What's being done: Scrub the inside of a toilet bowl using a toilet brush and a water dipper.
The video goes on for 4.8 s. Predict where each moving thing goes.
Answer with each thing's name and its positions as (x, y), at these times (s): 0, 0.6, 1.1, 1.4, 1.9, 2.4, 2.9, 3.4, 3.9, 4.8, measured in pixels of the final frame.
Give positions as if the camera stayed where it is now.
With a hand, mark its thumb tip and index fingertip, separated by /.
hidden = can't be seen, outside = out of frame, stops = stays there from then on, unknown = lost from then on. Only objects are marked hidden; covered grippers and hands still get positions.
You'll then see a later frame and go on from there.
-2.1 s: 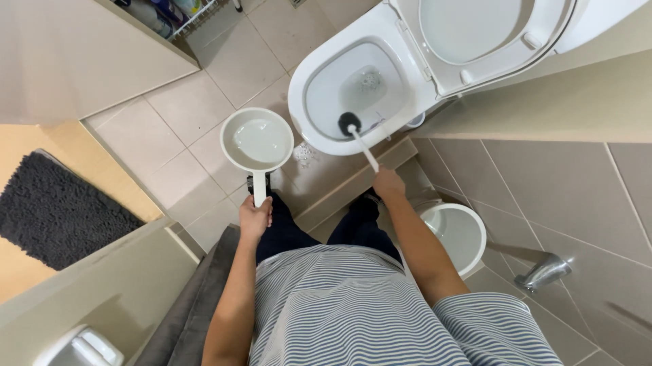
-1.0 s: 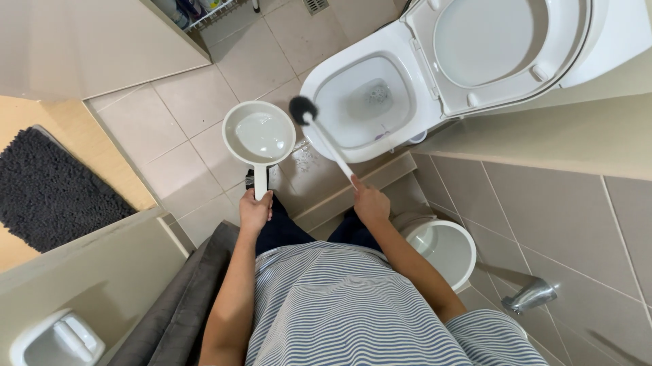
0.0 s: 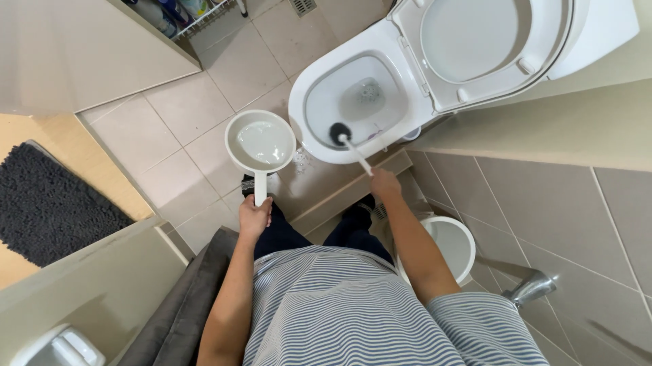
white plastic water dipper: (260, 144) (273, 142) (269, 143) (266, 145) (266, 138) (283, 117) (306, 92) (319, 81) (285, 100) (281, 109)
white toilet brush with black bristles: (356, 154) (356, 147) (347, 146) (336, 145) (319, 142) (328, 135) (335, 128) (358, 109) (355, 107) (363, 120)
left hand: (270, 197)/(267, 203) (278, 195)/(272, 199) (275, 196)/(270, 201) (272, 198)/(267, 203) (270, 191)/(265, 196) (286, 168)/(279, 170) (307, 141)/(297, 140) (315, 127)/(308, 130) (286, 149)/(282, 153) (283, 159)/(278, 162)
right hand: (369, 176)/(368, 170) (362, 172)/(365, 168) (358, 168)/(358, 165) (349, 173)/(348, 165) (334, 182)/(337, 169) (331, 173)/(335, 165) (335, 156)/(341, 149) (362, 133)/(363, 128) (353, 135)/(356, 130) (354, 159)/(360, 153)

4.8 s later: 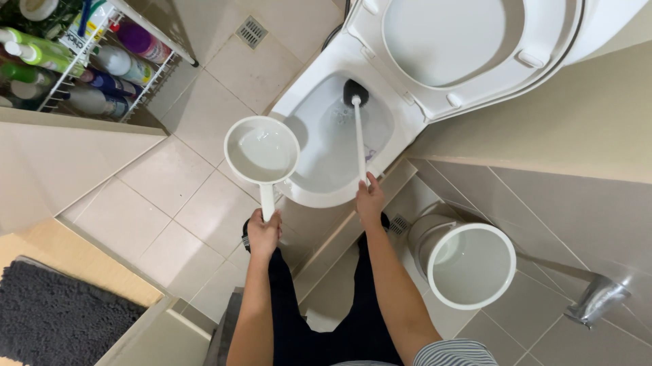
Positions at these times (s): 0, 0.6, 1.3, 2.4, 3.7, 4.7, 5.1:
white plastic water dipper: (262, 154) (262, 156) (259, 161) (265, 167) (268, 175) (264, 171) (264, 171)
white toilet brush with black bristles: (360, 136) (377, 163) (340, 186) (347, 191) (315, 187) (343, 133) (350, 128)
left hand: (279, 209)/(275, 214) (278, 211)/(276, 217) (278, 215)/(276, 220) (282, 220)/(279, 225) (282, 226)/(279, 232) stops
right hand: (361, 183)/(366, 173) (371, 200)/(376, 193) (358, 228)/(359, 214) (378, 222)/(373, 207) (330, 229)/(332, 208) (345, 168)/(350, 157) (359, 168)/(364, 157)

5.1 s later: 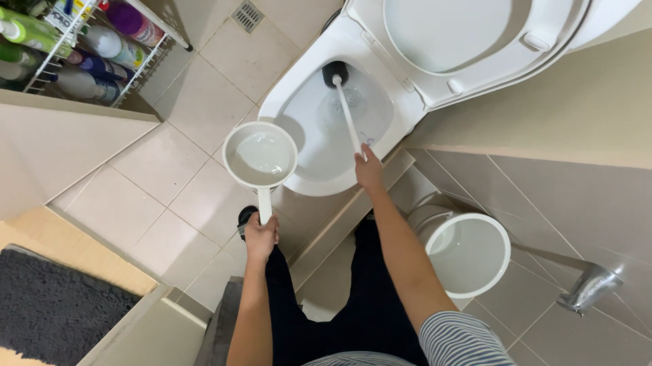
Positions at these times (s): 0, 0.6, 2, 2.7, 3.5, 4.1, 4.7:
white toilet brush with black bristles: (347, 116) (353, 121) (371, 138) (315, 174) (314, 157) (332, 179) (355, 164)
right hand: (357, 157)/(361, 145) (354, 170)/(361, 160) (378, 180)/(379, 171) (342, 216)/(342, 199) (330, 196)/(334, 189) (359, 204)/(361, 201) (371, 193)/(373, 193)

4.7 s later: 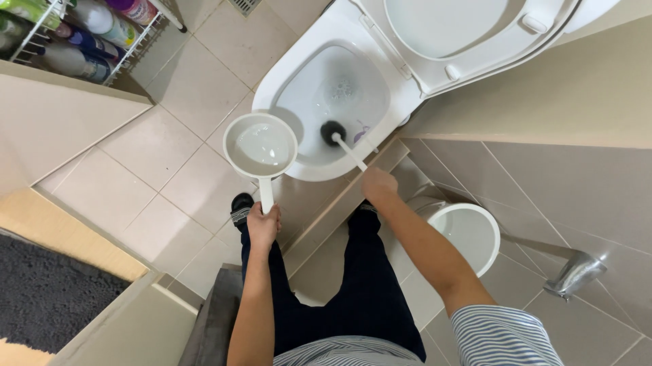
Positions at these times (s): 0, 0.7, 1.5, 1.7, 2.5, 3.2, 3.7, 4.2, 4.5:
white plastic water dipper: (261, 149) (248, 153) (250, 136) (253, 127) (246, 144) (248, 144) (247, 142) (254, 140) (254, 141)
white toilet brush with black bristles: (350, 153) (317, 142) (310, 161) (310, 161) (315, 152) (343, 104) (333, 107) stops
left hand: (276, 204)/(274, 209) (267, 205)/(265, 213) (273, 189)/(261, 190) (274, 183)/(262, 182) (265, 197)/(263, 199) (265, 198)/(263, 201) (265, 198)/(263, 201) (269, 197)/(267, 199) (271, 197)/(269, 198)
right hand: (365, 182)/(367, 181) (325, 168)/(327, 170) (324, 189)/(324, 183) (324, 189)/(324, 183) (328, 181)/(332, 175) (346, 134)/(345, 130) (335, 137)/(342, 129) (332, 142)/(341, 130) (339, 139)/(345, 129)

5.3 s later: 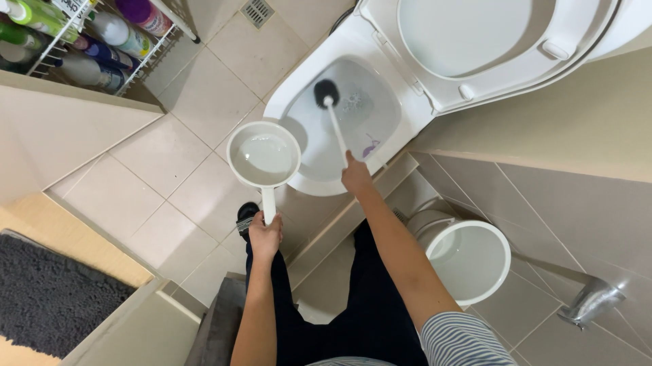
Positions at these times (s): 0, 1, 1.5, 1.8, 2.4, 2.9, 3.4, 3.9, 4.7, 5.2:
white toilet brush with black bristles: (337, 130) (334, 165) (330, 181) (355, 173) (330, 180) (332, 151) (329, 150) (351, 180) (344, 183) (397, 133)
right hand: (346, 170)/(351, 148) (348, 200)/(351, 181) (359, 214)/(354, 191) (381, 207)/(375, 185) (352, 210)/(350, 189) (334, 183)/(342, 167) (344, 189)/(347, 169) (375, 211)/(371, 191) (373, 212)/(366, 192) (416, 172)/(411, 155)

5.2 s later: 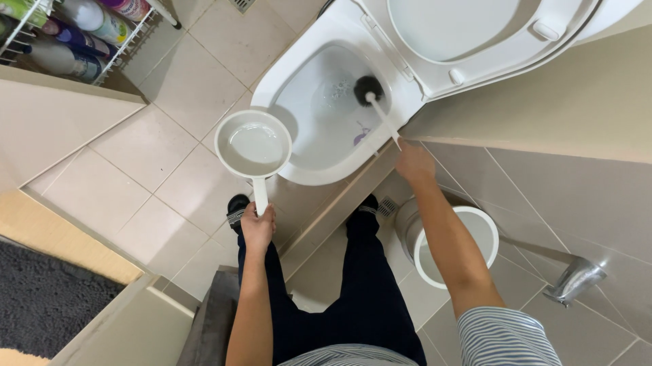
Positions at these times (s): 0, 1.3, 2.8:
white toilet brush with black bristles: (384, 118) (334, 115) (312, 140)
right hand: (404, 157)/(398, 140) (335, 147)/(341, 133) (321, 178)/(325, 161)

